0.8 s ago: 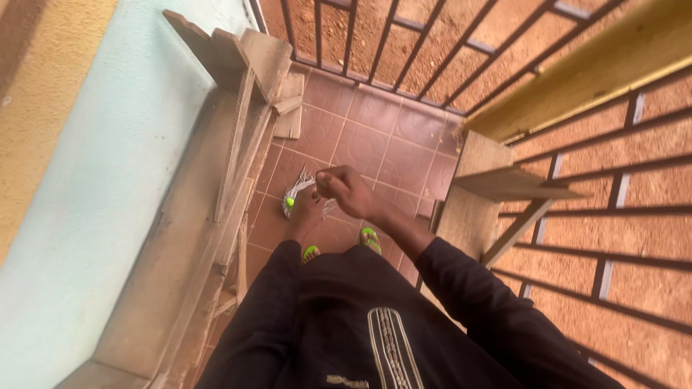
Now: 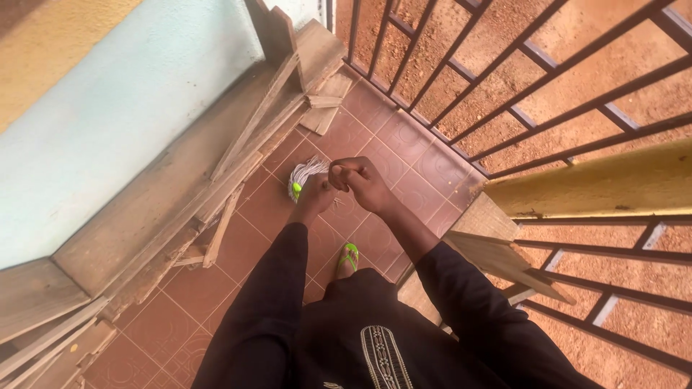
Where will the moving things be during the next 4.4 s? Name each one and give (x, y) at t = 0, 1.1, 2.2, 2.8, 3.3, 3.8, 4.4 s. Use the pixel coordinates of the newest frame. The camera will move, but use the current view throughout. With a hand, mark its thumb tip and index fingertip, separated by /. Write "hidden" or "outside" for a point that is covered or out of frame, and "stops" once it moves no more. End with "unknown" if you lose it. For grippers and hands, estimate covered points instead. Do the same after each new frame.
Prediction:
string mop with green cap: (301, 185) (270, 231) (260, 262) (308, 231) (236, 298) (236, 289) (281, 305)
left hand: (337, 183)/(334, 184) (318, 199)/(314, 204) (311, 215)/(306, 220) (309, 195)/(307, 197) (270, 239)/(268, 239) (266, 238)/(266, 238) (257, 276)/(253, 279)
right hand: (338, 167)/(347, 186) (306, 180)/(324, 198) (299, 191)/(317, 205) (278, 215)/(297, 221) (244, 238)/(264, 248) (224, 272)/(245, 275) (225, 308)/(249, 305)

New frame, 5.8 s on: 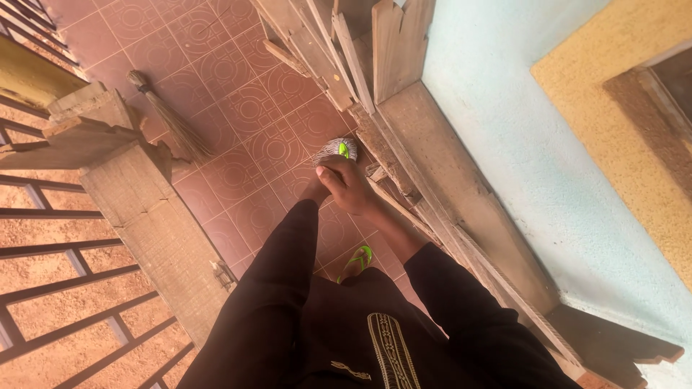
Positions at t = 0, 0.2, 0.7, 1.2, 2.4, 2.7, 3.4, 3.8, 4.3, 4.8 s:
string mop with green cap: (342, 151) (315, 154) (279, 145) (329, 141) (282, 146) (246, 189) (269, 114) (235, 133) (307, 117) (263, 150)
left hand: (346, 173)/(342, 173) (333, 171)/(331, 168) (315, 151)/(313, 150) (334, 165)/(332, 162) (305, 149)/(301, 146) (283, 158)/(278, 158) (293, 135)/(286, 132) (280, 125)/(276, 121) (323, 137)/(318, 135) (296, 140)/(291, 141)
right hand: (319, 166)/(329, 178) (321, 162)/(328, 178) (319, 135)/(320, 155) (325, 155)/(327, 168) (295, 151)/(305, 163) (271, 135)/(287, 152) (254, 125)/(265, 137) (265, 95)/(277, 117) (299, 127)/(311, 138) (294, 127)/(305, 146)

